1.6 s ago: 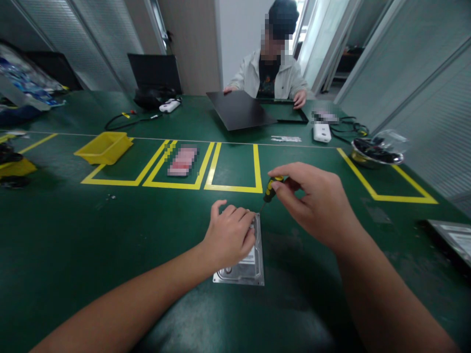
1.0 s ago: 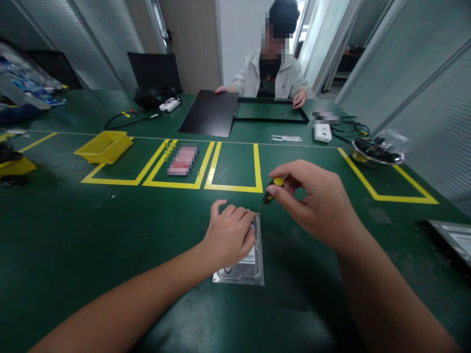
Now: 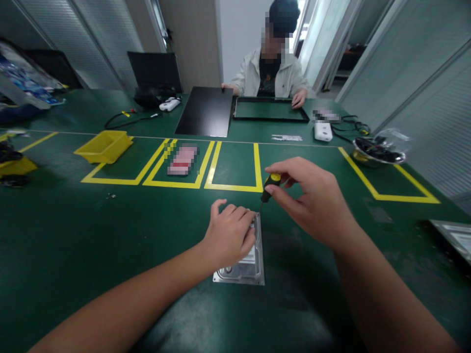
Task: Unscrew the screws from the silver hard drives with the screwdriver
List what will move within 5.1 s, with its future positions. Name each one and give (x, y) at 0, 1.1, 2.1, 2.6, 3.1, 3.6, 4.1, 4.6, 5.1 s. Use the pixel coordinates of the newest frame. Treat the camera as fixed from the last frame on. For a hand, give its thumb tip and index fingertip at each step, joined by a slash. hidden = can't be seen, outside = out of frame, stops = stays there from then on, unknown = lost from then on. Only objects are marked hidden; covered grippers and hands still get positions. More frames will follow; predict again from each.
right hand: (273, 187)/(267, 175) (274, 184)/(267, 180) (279, 184)/(269, 179) (277, 183)/(270, 180) (280, 183)/(271, 178) (273, 183)/(271, 181) (281, 181)/(273, 179) (273, 183)/(272, 182) (279, 183)/(275, 179)

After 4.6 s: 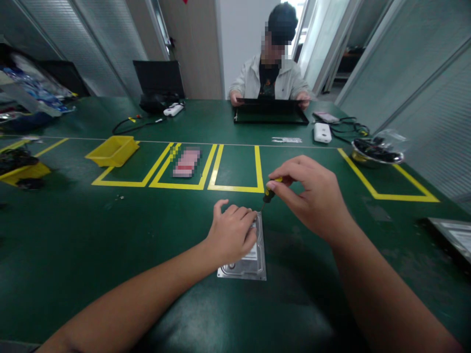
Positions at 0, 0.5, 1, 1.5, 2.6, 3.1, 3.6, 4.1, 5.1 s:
right hand: (272, 182)/(271, 181) (277, 182)/(274, 179) (276, 182)/(273, 180) (274, 183)/(272, 182) (277, 182)/(276, 182) (278, 182)/(273, 181) (287, 188)/(270, 182) (289, 188)/(272, 182) (275, 184)/(265, 176)

